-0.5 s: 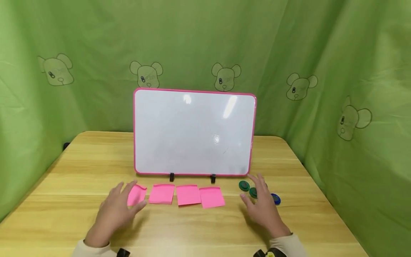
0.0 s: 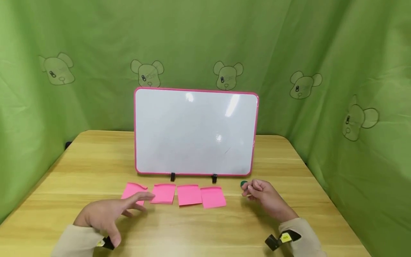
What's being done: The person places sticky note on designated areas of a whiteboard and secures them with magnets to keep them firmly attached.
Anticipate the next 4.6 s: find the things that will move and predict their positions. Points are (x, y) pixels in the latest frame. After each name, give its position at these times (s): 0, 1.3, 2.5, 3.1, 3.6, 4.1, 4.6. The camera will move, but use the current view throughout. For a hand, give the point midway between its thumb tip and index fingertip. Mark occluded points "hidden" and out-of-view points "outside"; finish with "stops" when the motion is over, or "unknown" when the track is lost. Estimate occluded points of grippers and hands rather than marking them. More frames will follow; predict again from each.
left hand: (154, 211) (136, 181) (141, 196) (144, 196) (145, 193) (145, 188) (143, 183)
right hand: (262, 187) (254, 179) (253, 186) (253, 188) (253, 188) (253, 186) (254, 181)

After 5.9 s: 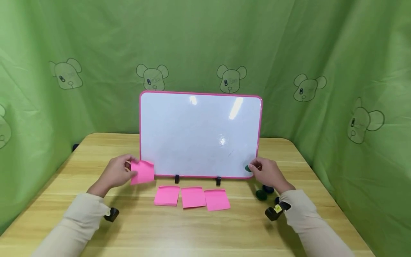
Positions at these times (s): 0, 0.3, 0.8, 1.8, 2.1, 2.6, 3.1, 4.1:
pink sticky note: (143, 173) (144, 168) (147, 162) (154, 152) (156, 149) (158, 144) (160, 139) (163, 129)
round green magnet: (249, 168) (248, 165) (246, 159) (239, 147) (234, 145) (230, 139) (223, 135) (208, 127)
left hand: (148, 167) (149, 164) (152, 158) (159, 148) (160, 145) (163, 140) (165, 135) (168, 126)
right hand: (259, 167) (259, 163) (256, 157) (249, 145) (245, 142) (241, 138) (234, 133) (220, 125)

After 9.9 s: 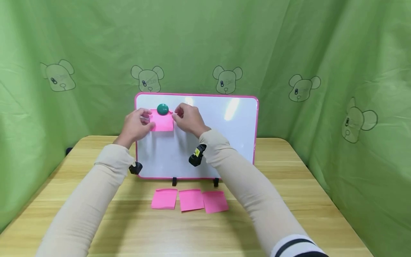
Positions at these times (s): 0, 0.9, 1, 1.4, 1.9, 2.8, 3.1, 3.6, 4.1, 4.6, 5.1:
left hand: (164, 119) (164, 133) (163, 137) (166, 151) (171, 169) (175, 186) (174, 188) (175, 193) (174, 200) (173, 198) (172, 193)
right hand: (185, 115) (214, 128) (218, 131) (232, 145) (248, 163) (258, 185) (260, 192) (262, 196) (263, 194) (265, 192) (263, 189)

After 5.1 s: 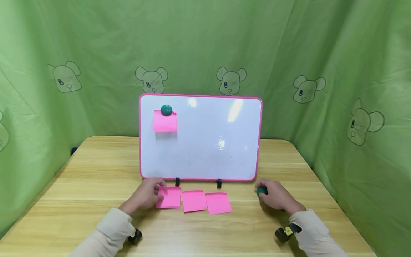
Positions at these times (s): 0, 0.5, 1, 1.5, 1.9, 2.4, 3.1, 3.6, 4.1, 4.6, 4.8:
pink sticky note: (169, 198) (170, 193) (170, 186) (172, 178) (175, 173) (179, 170) (183, 165) (186, 160) (188, 157) (191, 154) (193, 152)
round green magnet: (261, 191) (260, 188) (258, 183) (257, 179) (255, 175) (252, 170) (247, 164) (243, 158) (239, 154) (237, 150) (235, 147)
left hand: (175, 193) (176, 188) (175, 183) (178, 175) (182, 169) (185, 165) (189, 161) (193, 157) (195, 154) (197, 153) (198, 151)
right hand: (267, 191) (265, 186) (264, 181) (262, 177) (261, 173) (258, 169) (254, 163) (251, 157) (248, 153) (245, 149) (244, 146)

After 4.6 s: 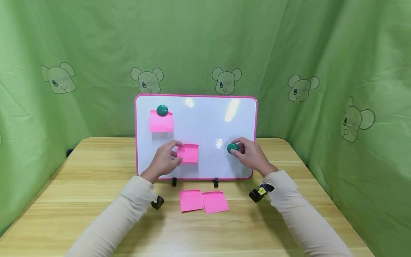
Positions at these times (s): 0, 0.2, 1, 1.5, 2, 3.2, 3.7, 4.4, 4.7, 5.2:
pink sticky note: (187, 153) (189, 151) (197, 144) (197, 140) (200, 136) (201, 127) (201, 124) stops
round green magnet: (232, 148) (231, 146) (223, 140) (219, 137) (216, 132) (207, 120) (206, 117) (206, 112) stops
left hand: (193, 152) (195, 150) (202, 143) (203, 139) (205, 135) (206, 125) (207, 123) stops
right hand: (242, 148) (240, 145) (233, 139) (230, 136) (227, 131) (218, 120) (217, 116) (217, 112) stops

